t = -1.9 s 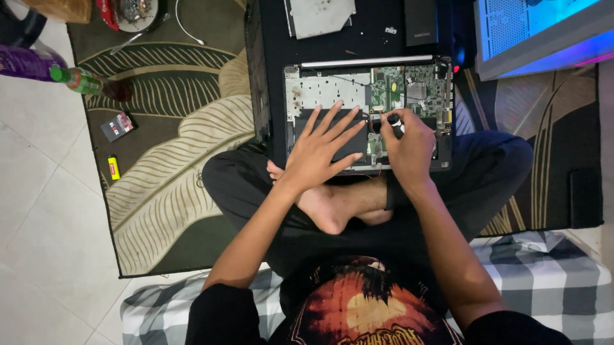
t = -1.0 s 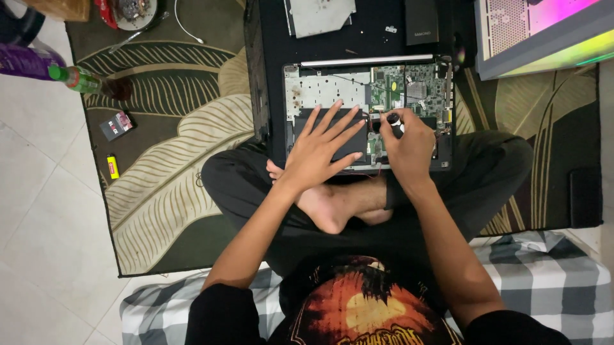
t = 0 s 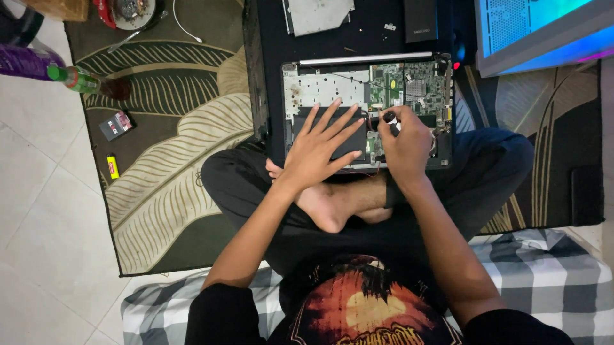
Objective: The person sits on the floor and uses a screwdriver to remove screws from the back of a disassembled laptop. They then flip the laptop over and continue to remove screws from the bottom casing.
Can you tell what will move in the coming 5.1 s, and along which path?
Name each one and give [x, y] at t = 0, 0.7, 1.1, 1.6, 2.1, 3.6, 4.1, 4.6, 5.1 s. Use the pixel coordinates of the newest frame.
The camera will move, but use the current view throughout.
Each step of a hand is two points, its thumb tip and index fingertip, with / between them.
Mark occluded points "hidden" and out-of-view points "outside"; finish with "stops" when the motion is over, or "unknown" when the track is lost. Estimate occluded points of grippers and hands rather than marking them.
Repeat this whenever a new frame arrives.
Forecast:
black laptop battery: [329, 131] [332, 136] [332, 136] [332, 136] [332, 136] [334, 134] [336, 134] [346, 134] [346, 134]
black and silver screwdriver: [391, 121] [408, 111] [390, 107] hidden hidden [496, 142] stops
left hand: [362, 153]/[366, 120] [365, 131]/[366, 113] [368, 107]/[366, 105] [367, 104]/[365, 105] [371, 109]/[371, 97] [365, 173]/[354, 117] [366, 173]/[355, 117] [271, 112]/[271, 103] [258, 108]/[256, 102]
right hand: [383, 118]/[386, 116] [394, 103]/[392, 96] [389, 116]/[388, 104] [388, 115]/[387, 106] [392, 114]/[388, 96] [482, 139]/[487, 118] [481, 133]/[486, 118] [482, 134]/[493, 119] [485, 134]/[493, 120]

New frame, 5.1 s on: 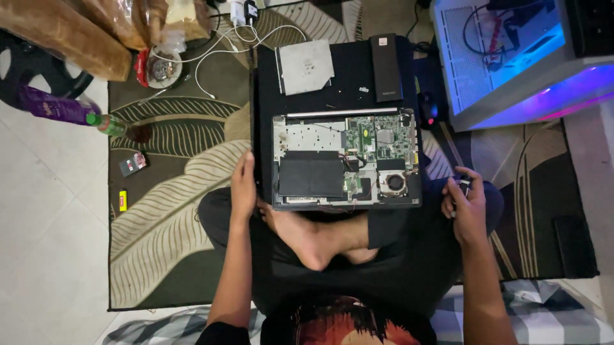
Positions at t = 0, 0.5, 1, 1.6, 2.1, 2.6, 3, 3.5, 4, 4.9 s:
black and silver screwdriver: [463, 187] [464, 187] [468, 189] [438, 236] [451, 231] [435, 184] [428, 171] [425, 168] [425, 170] [432, 223]
laptop body: [345, 160] [345, 160] [345, 160] [345, 160] [345, 160] [345, 160] [345, 160] [345, 160] [345, 156] [346, 181]
black laptop bottom cover: [254, 120] [232, 113] [171, 122] [315, 222] [356, 219] [350, 169] [345, 161] [344, 159] [345, 157] [346, 181]
left hand: [250, 151]/[251, 147] [235, 162]/[230, 163] [153, 182]/[163, 172] [234, 211]/[236, 209] [290, 237]/[287, 216] [297, 192]/[271, 170] [296, 184]/[269, 166] [294, 181]/[269, 164] [293, 178]/[269, 163] [273, 215]/[270, 217]
right hand: [453, 181]/[460, 168] [452, 180]/[458, 169] [457, 179]/[471, 167] [439, 237]/[423, 217] [429, 228]/[431, 214] [416, 176]/[430, 168] [405, 164]/[419, 156] [405, 161]/[420, 152] [406, 157]/[419, 148] [415, 215]/[421, 208]

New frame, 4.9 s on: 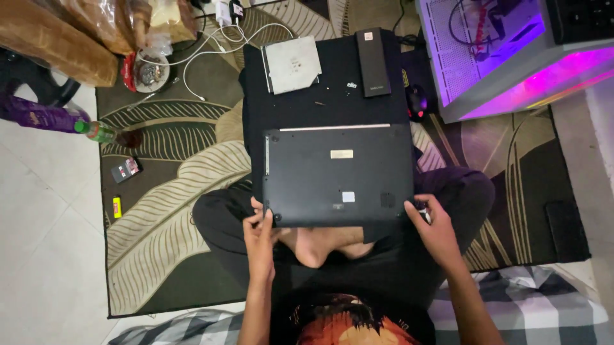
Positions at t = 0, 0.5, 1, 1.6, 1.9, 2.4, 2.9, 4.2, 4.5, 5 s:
black and silver screwdriver: [424, 213] [421, 209] [442, 158] [420, 145] [418, 143] [417, 141] [439, 180] [424, 202] [421, 212] [428, 197]
laptop body: [338, 175] [337, 177] [337, 176] [338, 176] [337, 177] [338, 177] [336, 177] [338, 185] [336, 198] [339, 201]
black laptop bottom cover: [338, 176] [337, 178] [337, 177] [338, 177] [337, 177] [338, 178] [336, 178] [338, 186] [336, 199] [339, 202]
left hand: [266, 213]/[264, 216] [266, 203]/[269, 195] [266, 204]/[264, 197] [266, 204]/[269, 196] [266, 205]/[267, 196] [268, 207]/[267, 192] [264, 204]/[276, 198] [269, 204]/[277, 203] [264, 222]/[269, 208] [262, 209]/[273, 200]
right hand: [407, 206]/[412, 199] [407, 202]/[402, 212] [428, 157]/[431, 146] [415, 124]/[414, 129] [411, 122]/[414, 127] [410, 123]/[415, 126] [423, 173]/[419, 184] [408, 194]/[405, 201] [407, 206]/[407, 219] [413, 188]/[408, 177]

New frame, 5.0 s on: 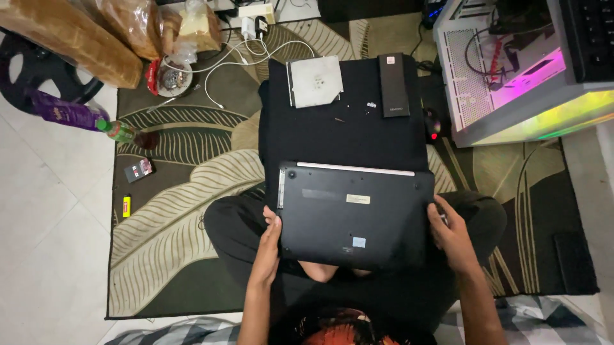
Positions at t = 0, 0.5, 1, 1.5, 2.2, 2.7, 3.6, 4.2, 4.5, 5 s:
black and silver screwdriver: [443, 218] [434, 198] [436, 235] [437, 236] [433, 247] [427, 229] [459, 133] [441, 120] stops
laptop body: [354, 216] [352, 209] [351, 207] [353, 202] [351, 202] [350, 186] [352, 180] stops
black laptop bottom cover: [354, 217] [352, 210] [351, 208] [353, 203] [351, 203] [350, 187] [352, 181] stops
left hand: [278, 218]/[287, 210] [276, 216]/[277, 208] [277, 213]/[285, 205] [279, 212]/[293, 208] [331, 190]/[317, 156] [332, 172]/[316, 142] [334, 161]/[334, 137] [356, 164]/[354, 139] stops
right hand: [430, 208]/[423, 196] [418, 191]/[425, 184] [420, 226]/[415, 229] [423, 226]/[428, 247] [420, 235]/[420, 242] [413, 216]/[410, 221] [450, 129]/[494, 123] [427, 119]/[467, 103] [428, 123]/[468, 107] [427, 126]/[464, 106]

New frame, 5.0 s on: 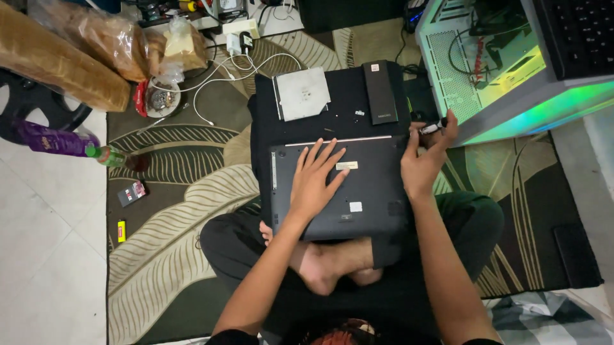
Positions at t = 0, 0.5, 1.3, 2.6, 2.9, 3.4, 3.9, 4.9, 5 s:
black and silver screwdriver: [431, 127] [426, 127] [424, 128] [424, 129] [377, 128] [354, 133] stops
right hand: [416, 131]/[451, 110] [414, 131]/[446, 110] [407, 129]/[444, 110] [412, 130]/[444, 110] [362, 136]/[393, 108] [348, 140]/[361, 115] [345, 142]/[356, 118] stops

